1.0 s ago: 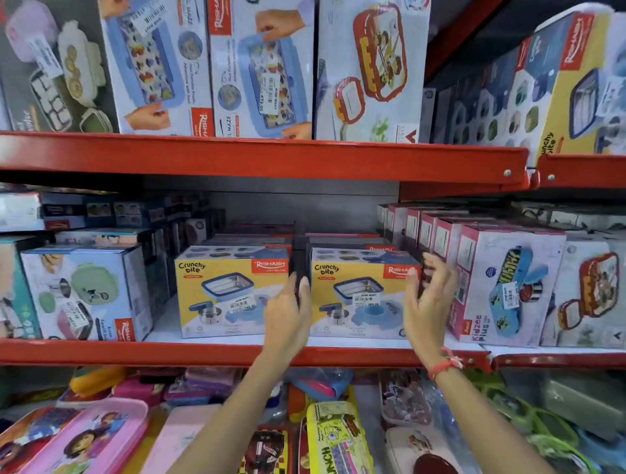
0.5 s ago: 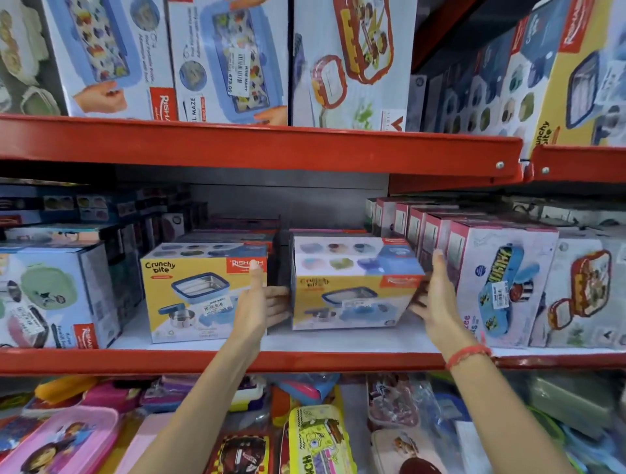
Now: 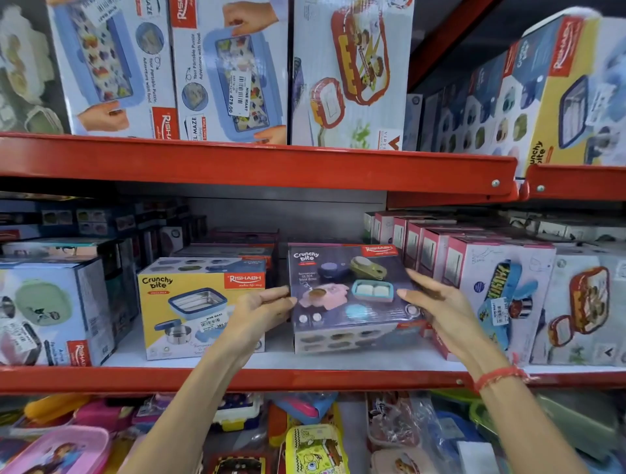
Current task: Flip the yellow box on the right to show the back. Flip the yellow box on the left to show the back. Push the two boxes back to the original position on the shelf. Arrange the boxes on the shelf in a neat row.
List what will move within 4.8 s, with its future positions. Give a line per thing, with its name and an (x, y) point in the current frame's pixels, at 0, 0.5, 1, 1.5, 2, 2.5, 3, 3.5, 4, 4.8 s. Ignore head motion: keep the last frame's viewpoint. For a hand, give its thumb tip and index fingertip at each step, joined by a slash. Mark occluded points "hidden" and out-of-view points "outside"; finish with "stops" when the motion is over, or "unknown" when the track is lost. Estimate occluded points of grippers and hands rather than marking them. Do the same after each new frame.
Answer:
yellow and purple Crunchy Bite box: (354, 297) (341, 306) stops
yellow and purple Crunchy Bite box: (201, 309) (201, 309) (201, 309) (198, 310) (181, 294) (203, 300) (206, 310) (186, 322) stops
left hand: (292, 302)/(297, 294) (284, 333)/(280, 311) (247, 320)/(256, 307) (117, 302)/(119, 304) (85, 260)/(136, 288) (152, 303)/(150, 279) (154, 304)/(145, 291) (67, 312)/(123, 304) (80, 319)/(119, 310) (286, 298)/(283, 290)
right hand: (400, 296)/(403, 272) (380, 328)/(395, 311) (351, 307)/(357, 297) (255, 269)/(259, 282) (265, 241)/(248, 277) (248, 299)/(265, 269) (238, 306)/(270, 280) (237, 308)/(261, 287) (249, 314)/(265, 297) (392, 301)/(401, 287)

